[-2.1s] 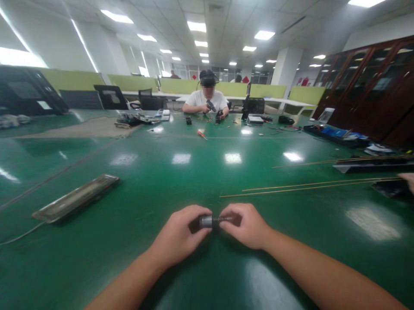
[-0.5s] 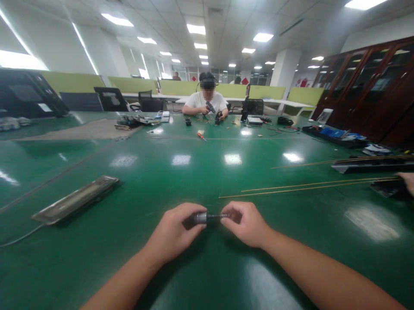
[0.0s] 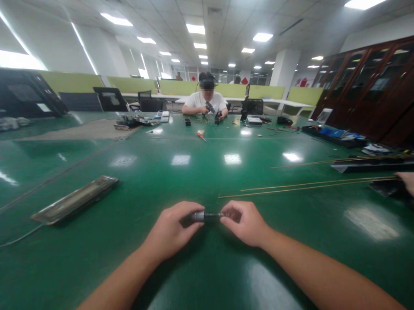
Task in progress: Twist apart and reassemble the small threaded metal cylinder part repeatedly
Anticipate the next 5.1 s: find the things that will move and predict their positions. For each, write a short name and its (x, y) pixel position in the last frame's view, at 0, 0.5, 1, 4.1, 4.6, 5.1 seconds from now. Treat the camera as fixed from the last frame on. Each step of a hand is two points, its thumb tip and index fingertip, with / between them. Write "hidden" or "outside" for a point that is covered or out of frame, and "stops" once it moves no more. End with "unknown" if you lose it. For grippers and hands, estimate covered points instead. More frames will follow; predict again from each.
small threaded metal cylinder part: (206, 217) (205, 215) (205, 214) hidden hidden (120, 200)
right hand: (223, 220)/(221, 218) (223, 219)/(221, 217) (223, 219)/(222, 217) (216, 263)/(206, 249) (216, 263)/(206, 249) (216, 251)/(208, 239)

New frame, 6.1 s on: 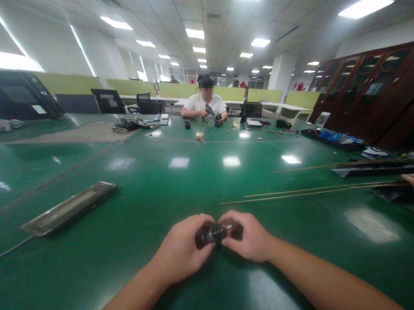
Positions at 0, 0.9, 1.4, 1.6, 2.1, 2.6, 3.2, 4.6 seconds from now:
left hand: (209, 243)/(215, 229) (213, 241)/(216, 229) (214, 239)/(217, 231) (214, 239)/(216, 230) (214, 239)/(216, 231) (214, 238)/(217, 230) (214, 236)/(216, 230) (212, 235)/(213, 226)
right hand: (225, 244)/(219, 228) (223, 240)/(219, 235) (222, 235)/(218, 236) (223, 239)/(219, 237) (223, 236)/(219, 235) (222, 239)/(219, 233) (221, 235)/(218, 232) (223, 232)/(220, 229)

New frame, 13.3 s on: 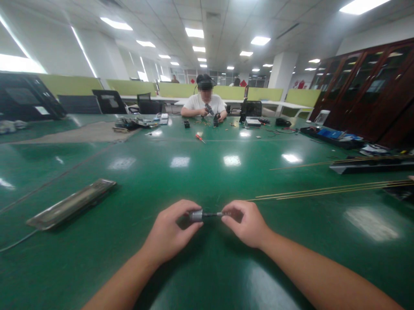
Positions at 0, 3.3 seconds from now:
small threaded metal cylinder part: (203, 215) outside
left hand: (200, 222)/(201, 213) (166, 250)/(169, 218)
right hand: (224, 218)/(222, 216) (211, 244)/(205, 238)

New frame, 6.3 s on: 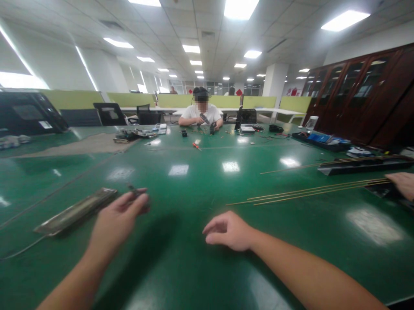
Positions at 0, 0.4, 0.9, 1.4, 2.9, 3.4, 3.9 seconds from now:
small threaded metal cylinder part: (138, 198) (207, 220) (206, 223) stops
left hand: (148, 195)/(146, 191) (208, 227)/(213, 222) (206, 231)/(209, 224) stops
right hand: (204, 244)/(202, 236) (217, 228)/(210, 205) (218, 233)/(210, 225) (213, 232)/(210, 227) (211, 231)/(209, 229) stops

